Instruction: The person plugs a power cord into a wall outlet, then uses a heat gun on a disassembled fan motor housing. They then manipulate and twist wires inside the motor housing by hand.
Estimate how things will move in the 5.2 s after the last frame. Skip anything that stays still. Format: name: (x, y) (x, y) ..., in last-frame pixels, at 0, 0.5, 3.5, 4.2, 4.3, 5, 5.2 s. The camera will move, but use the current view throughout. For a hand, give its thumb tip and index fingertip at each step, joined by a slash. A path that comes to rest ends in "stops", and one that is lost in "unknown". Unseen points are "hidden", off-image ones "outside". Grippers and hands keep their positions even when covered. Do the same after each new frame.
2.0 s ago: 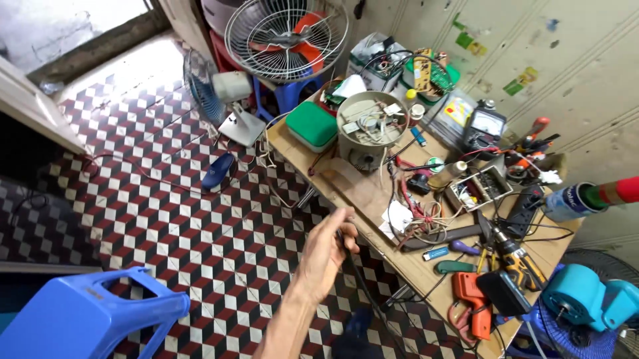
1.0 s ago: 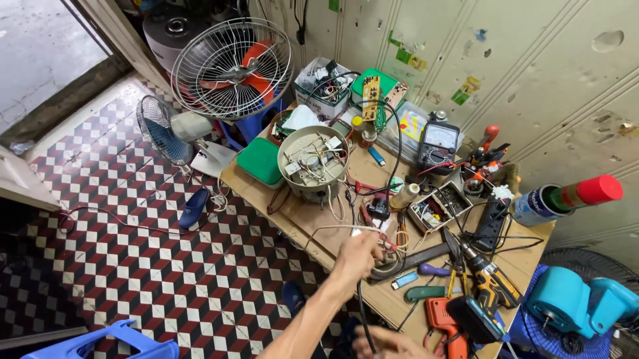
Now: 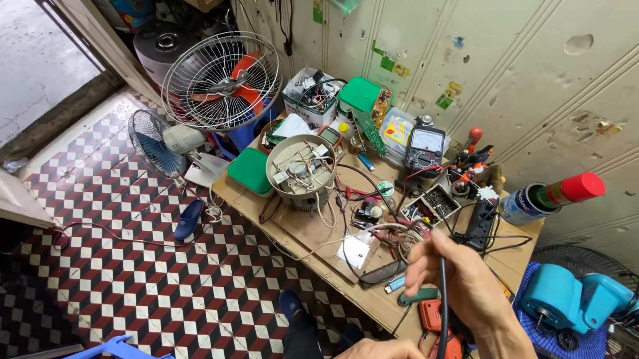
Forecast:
black power cord with plug: (443, 289) (402, 272) (407, 235) (345, 191) (341, 184) (339, 178) (359, 152)
small black and silver round part: (424, 122) (424, 122) (424, 122) (424, 122) (424, 122) (422, 121) (406, 135)
coiled beige cord: (397, 239) (397, 239) (387, 240) (387, 217) stops
left hand: (411, 358)/(418, 347) (377, 216)/(395, 221) (406, 191)/(405, 206) (364, 157)/(377, 168) (354, 148)/(361, 154) (354, 178)/(363, 191) (377, 149)/(380, 157)
right hand: (441, 231)/(412, 255) (414, 328)/(404, 339) (400, 255)/(400, 246) unknown

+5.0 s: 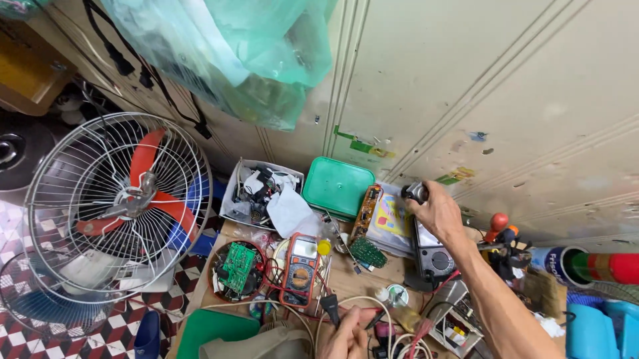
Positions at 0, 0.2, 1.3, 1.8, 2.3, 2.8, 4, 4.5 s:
black power cord with plug: (332, 311) (358, 311) outside outside (393, 357) (360, 348) hidden hidden
small black and silver round part: (414, 192) (415, 259) outside outside (449, 331) (404, 202) hidden hidden
left hand: (353, 313)/(367, 318) (387, 313)/(387, 301) outside outside outside/(419, 349) outside/(372, 340) unknown
right hand: (409, 205)/(426, 192) (425, 276)/(423, 247) outside outside (468, 319)/(443, 302) (402, 210)/(411, 186) unknown

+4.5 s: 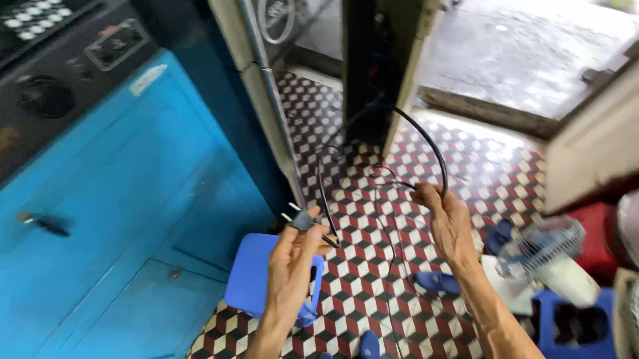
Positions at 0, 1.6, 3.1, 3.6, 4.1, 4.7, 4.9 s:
black power cord with plug: (369, 110) outside outside outside outside (205, 347) outside
left hand: (316, 229)/(317, 210) outside unknown
right hand: (428, 187)/(418, 190) outside outside outside outside outside outside

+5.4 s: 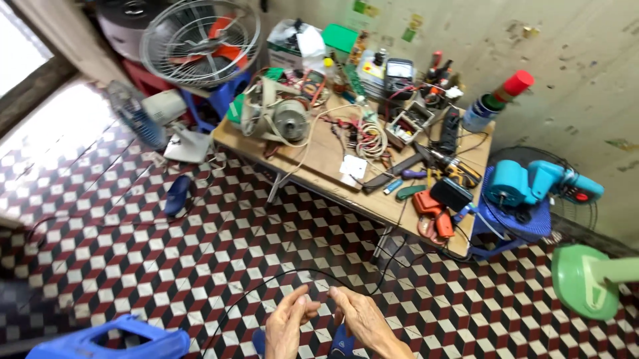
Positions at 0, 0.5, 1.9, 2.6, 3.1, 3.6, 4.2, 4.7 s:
black power cord with plug: (300, 270) (349, 256) hidden hidden hidden hidden hidden hidden
yellow and black cordless drill: (449, 170) (449, 170) (449, 170) (449, 170) (460, 173) (488, 193) (481, 176) (472, 164)
left hand: (301, 297)/(304, 288) (318, 233)/(326, 247) (277, 152)/(275, 151) (339, 128)/(348, 141) (363, 153)/(366, 163) (373, 167)/(374, 173) (350, 188)/(351, 193) (376, 169)/(378, 175)
right hand: (337, 285)/(329, 302) (360, 280)/(359, 283) (320, 149)/(319, 154) (434, 173)/(430, 178) (458, 181)/(466, 193) (474, 204)/(483, 214) (465, 175)/(468, 191) (472, 197)/(467, 201)

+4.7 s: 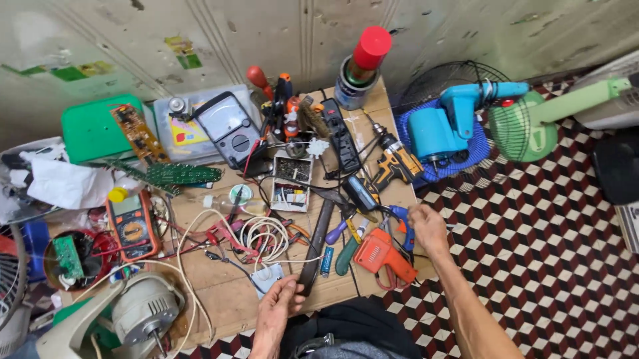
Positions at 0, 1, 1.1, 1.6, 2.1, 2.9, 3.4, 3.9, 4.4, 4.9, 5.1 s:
beige fan motor housing: (118, 319) (118, 319) (118, 319) (118, 319) (118, 319) (118, 319) (118, 319) (115, 337) (131, 308) (152, 306) (162, 310)
orange soldering gun: (382, 256) (359, 291) (332, 300) (144, 348) (258, 300) outside outside outside outside (209, 307) (212, 306)
left hand: (291, 284)/(298, 279) (304, 256)/(311, 259) (300, 263)/(321, 266) (134, 326)/(171, 297) outside outside outside (41, 342)/(51, 323) (71, 286)/(76, 280) (70, 295)/(80, 290) (53, 306)/(71, 287)
right hand: (412, 211)/(408, 213) (369, 326)/(389, 298) (347, 336)/(366, 301) outside/(153, 338) (230, 338)/(234, 331) outside outside outside outside (164, 325)/(187, 306) (173, 323)/(196, 304)

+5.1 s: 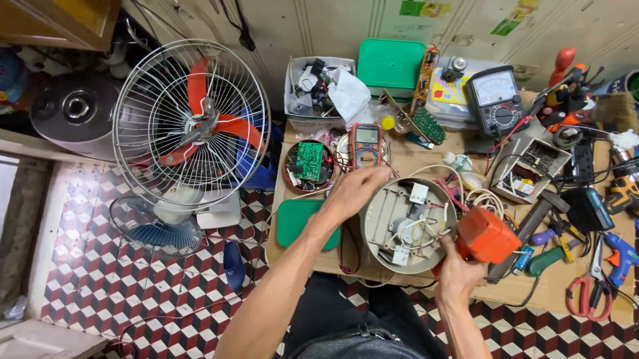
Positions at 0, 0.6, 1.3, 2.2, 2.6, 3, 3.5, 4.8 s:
beige fan motor housing: (408, 224) (429, 218) (433, 223) (458, 222) (451, 231) (466, 232) (439, 231) (400, 228)
orange soldering gun: (485, 237) (503, 231) (507, 247) (559, 227) (541, 258) (544, 276) (539, 274) outside
small box with green lid: (303, 223) (335, 225) (342, 225) (387, 248) (379, 236) (383, 235) (364, 232) (364, 232)
left hand: (382, 178)/(380, 169) (319, 233)/(302, 227) (325, 229)/(306, 225) (379, 229)/(369, 215) (372, 200)/(364, 191) (380, 208)/(366, 188) (398, 234)/(397, 211) (376, 257)/(378, 264)
right hand: (444, 237)/(467, 230) (460, 232)/(476, 224) (463, 243)/(476, 236) (507, 236)/(532, 221) (493, 255)/(508, 248) (504, 265)/(509, 260) (490, 264)/(506, 259) (506, 341)/(518, 335)

